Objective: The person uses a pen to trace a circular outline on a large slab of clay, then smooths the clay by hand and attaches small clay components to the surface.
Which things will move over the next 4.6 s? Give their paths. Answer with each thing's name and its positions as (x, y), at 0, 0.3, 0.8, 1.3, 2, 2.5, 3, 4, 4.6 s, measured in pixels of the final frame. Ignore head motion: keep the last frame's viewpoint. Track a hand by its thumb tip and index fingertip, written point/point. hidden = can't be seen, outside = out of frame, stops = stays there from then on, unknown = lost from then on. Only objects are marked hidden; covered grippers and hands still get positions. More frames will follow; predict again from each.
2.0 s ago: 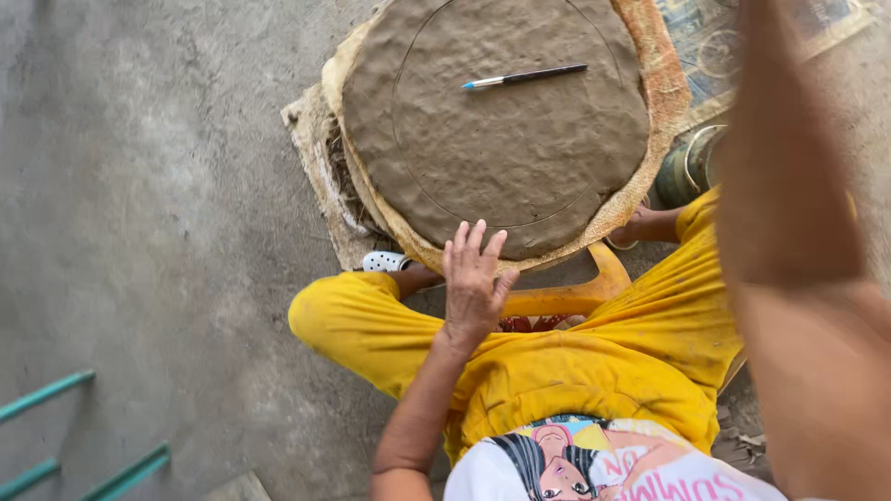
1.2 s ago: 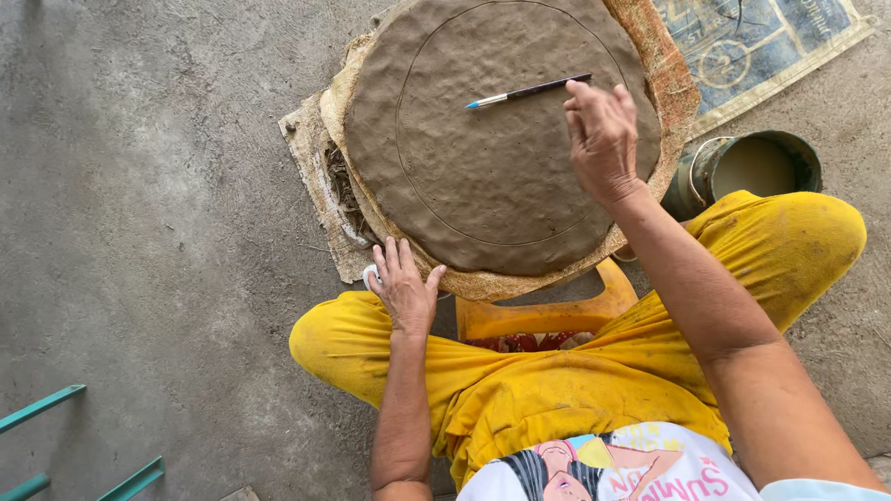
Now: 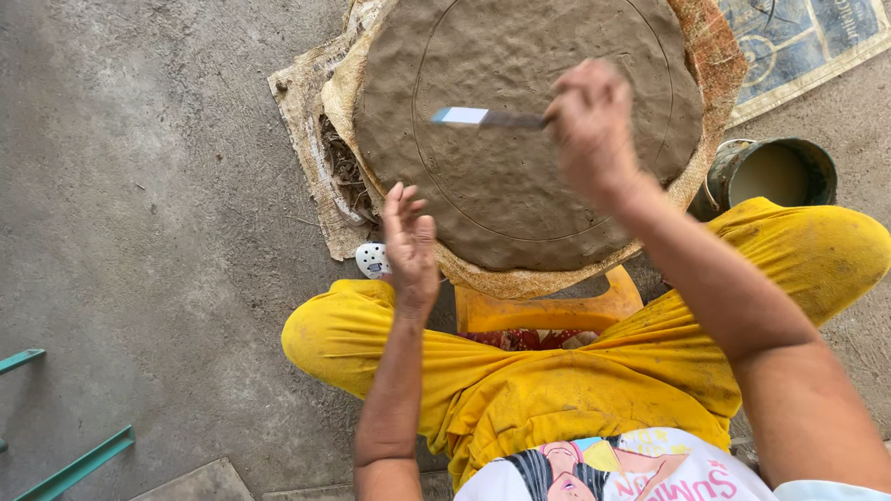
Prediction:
pen with blue tip: (501, 120) (324, 208) (328, 198) hidden hidden hidden hidden hidden hidden
beige sack with blue print: (800, 49) (800, 49) (800, 49) (800, 49) (800, 49) (721, 59) (693, 63) (791, 144) (742, 138)
orange rectangular block: hidden hidden hidden hidden (645, 122) (645, 122) (649, 116) (877, 154) hidden
left hand: (428, 213)/(404, 188) (335, 193)/(325, 173) (346, 208)/(319, 199) (400, 137)/(345, 104) (552, 117)/(525, 54) (583, 101)/(551, 40) (578, 110)/(549, 47) (566, 127)/(546, 59) (550, 138)/(535, 72)
right hand: (559, 119)/(556, 127) (480, 216)/(475, 143) (516, 96)/(544, 17) (532, 115)/(562, 45) (859, 122)/(883, 100) (703, 114)/(734, 145) (712, 113)/(721, 127) (771, 155)/(784, 150) (644, 74)/(663, 45)

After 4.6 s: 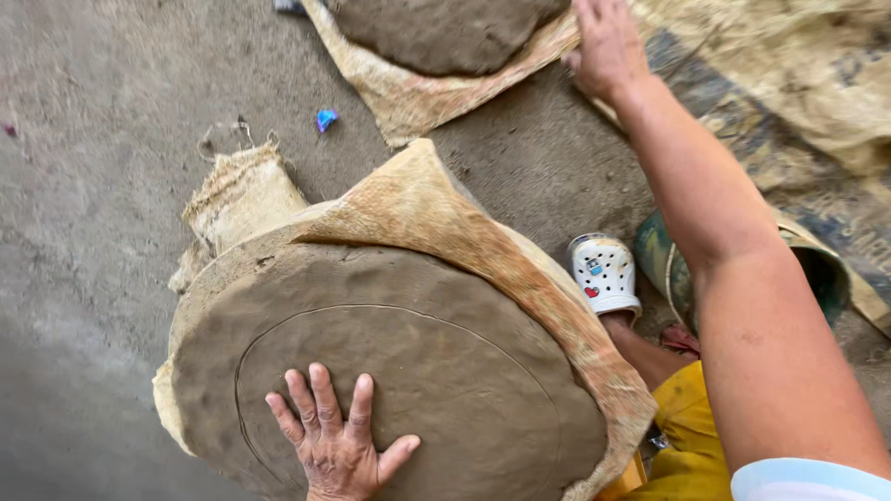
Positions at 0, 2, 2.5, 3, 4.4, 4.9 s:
left hand: (419, 439)/(363, 375) (390, 424)/(384, 401) (393, 424)/(386, 395) (420, 467)/(394, 392) unknown

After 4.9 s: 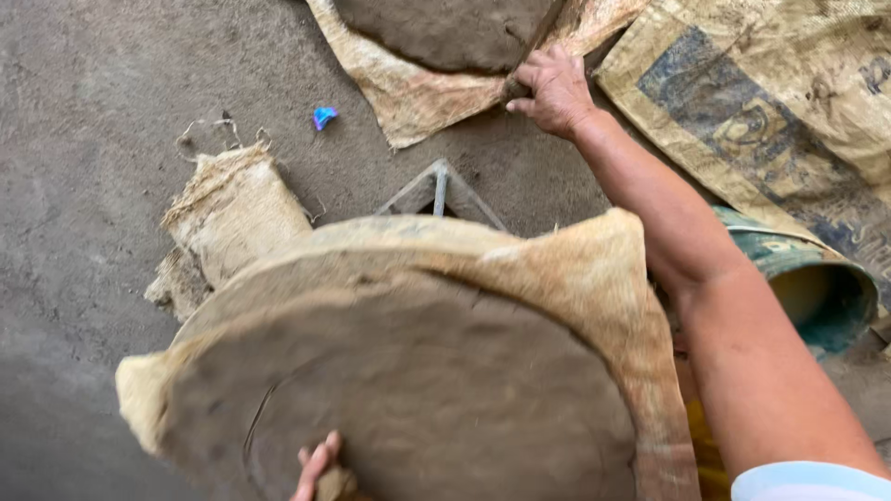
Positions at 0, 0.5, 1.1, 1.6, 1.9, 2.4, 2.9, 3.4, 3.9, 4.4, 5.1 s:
small kneaded clay lump: (336, 484) outside outside outside outside outside outside outside outside outside outside
left hand: (353, 493)/(313, 468) outside outside outside outside outside outside outside outside outside outside

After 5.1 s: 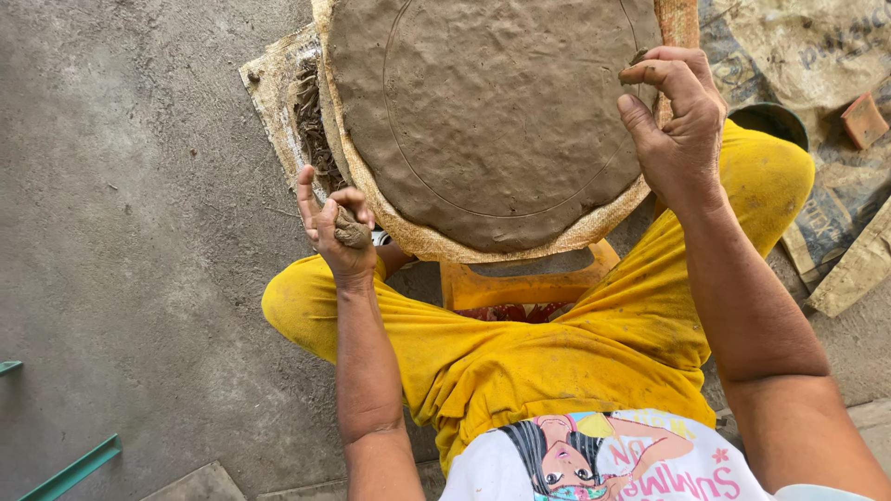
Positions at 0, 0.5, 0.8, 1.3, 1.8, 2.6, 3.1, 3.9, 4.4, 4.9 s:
small kneaded clay lump: (351, 230) (372, 227) (381, 222) stops
left hand: (332, 202)/(308, 167) (361, 203)/(350, 182) (377, 203)/(370, 183) stops
right hand: (623, 102)/(629, 84) (559, 104)/(546, 92) (526, 80)/(532, 80) (538, 70)/(514, 53) (537, 69)/(512, 49) (540, 68)/(514, 50) (539, 83)/(515, 61) (544, 115)/(517, 89) (542, 135)/(516, 102) (542, 146)/(518, 113)

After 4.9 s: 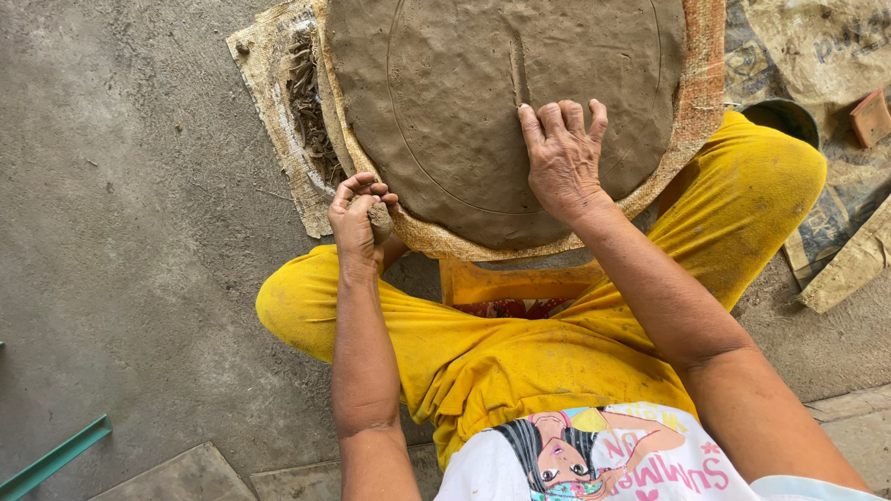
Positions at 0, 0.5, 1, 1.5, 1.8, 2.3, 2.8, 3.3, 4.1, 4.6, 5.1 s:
small kneaded clay lump: (380, 217) (448, 278) (534, 288) (521, 322) (522, 300) (529, 283) (550, 232) (554, 251) (537, 232) (540, 244) (587, 228)
left hand: (376, 196)/(370, 176) (424, 250)/(428, 222) (554, 318)/(535, 264) (525, 316)/(522, 272) (513, 319)/(469, 238) (557, 275)/(532, 229) (570, 228)/(534, 166) (575, 300)/(553, 186) (534, 214)/(529, 182) (527, 238)/(518, 183) (348, 178)/(328, 152)
right hand: (548, 140)/(525, 105) (500, 272)/(487, 228) (549, 302)/(544, 265) (539, 317)/(529, 283) (540, 324)/(537, 280) (579, 300)/(580, 267) (557, 251)/(557, 225) (578, 254)/(569, 225) (555, 249)/(562, 191) (534, 274)/(538, 227) (570, 255)/(565, 221)

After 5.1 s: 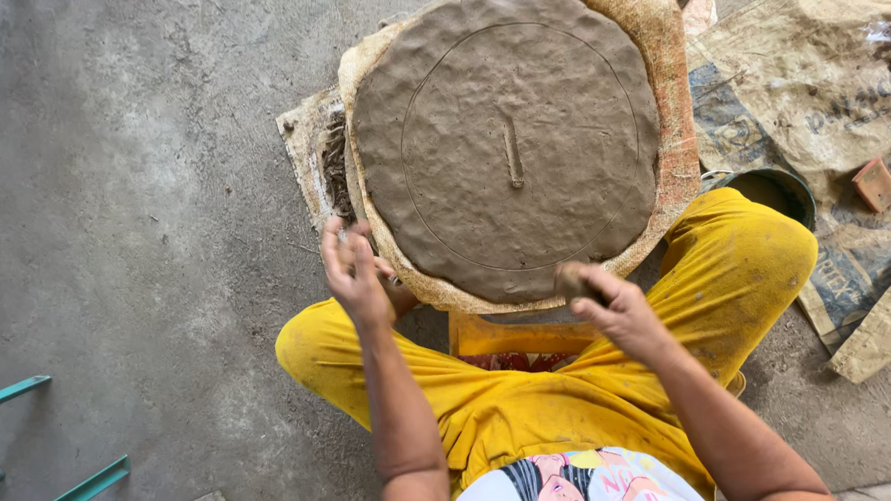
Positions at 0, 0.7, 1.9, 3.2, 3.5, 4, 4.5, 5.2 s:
small kneaded clay lump: (578, 283) (534, 152) (518, 152) (508, 135) (507, 136) (501, 136) (505, 134) (512, 148)
left hand: (364, 240)/(350, 220) (392, 241)/(358, 215) (416, 272)/(392, 267) (421, 274)/(395, 268) (420, 274)/(396, 269) (418, 275)/(393, 269) (418, 275)/(394, 270) (409, 265)/(387, 256)
right hand: (563, 307)/(557, 276) (539, 162)/(550, 132) (528, 167)/(540, 148) (497, 150)/(508, 125) (496, 152)/(507, 127) (494, 143)/(500, 127) (489, 135)/(499, 122) (530, 156)/(535, 144)

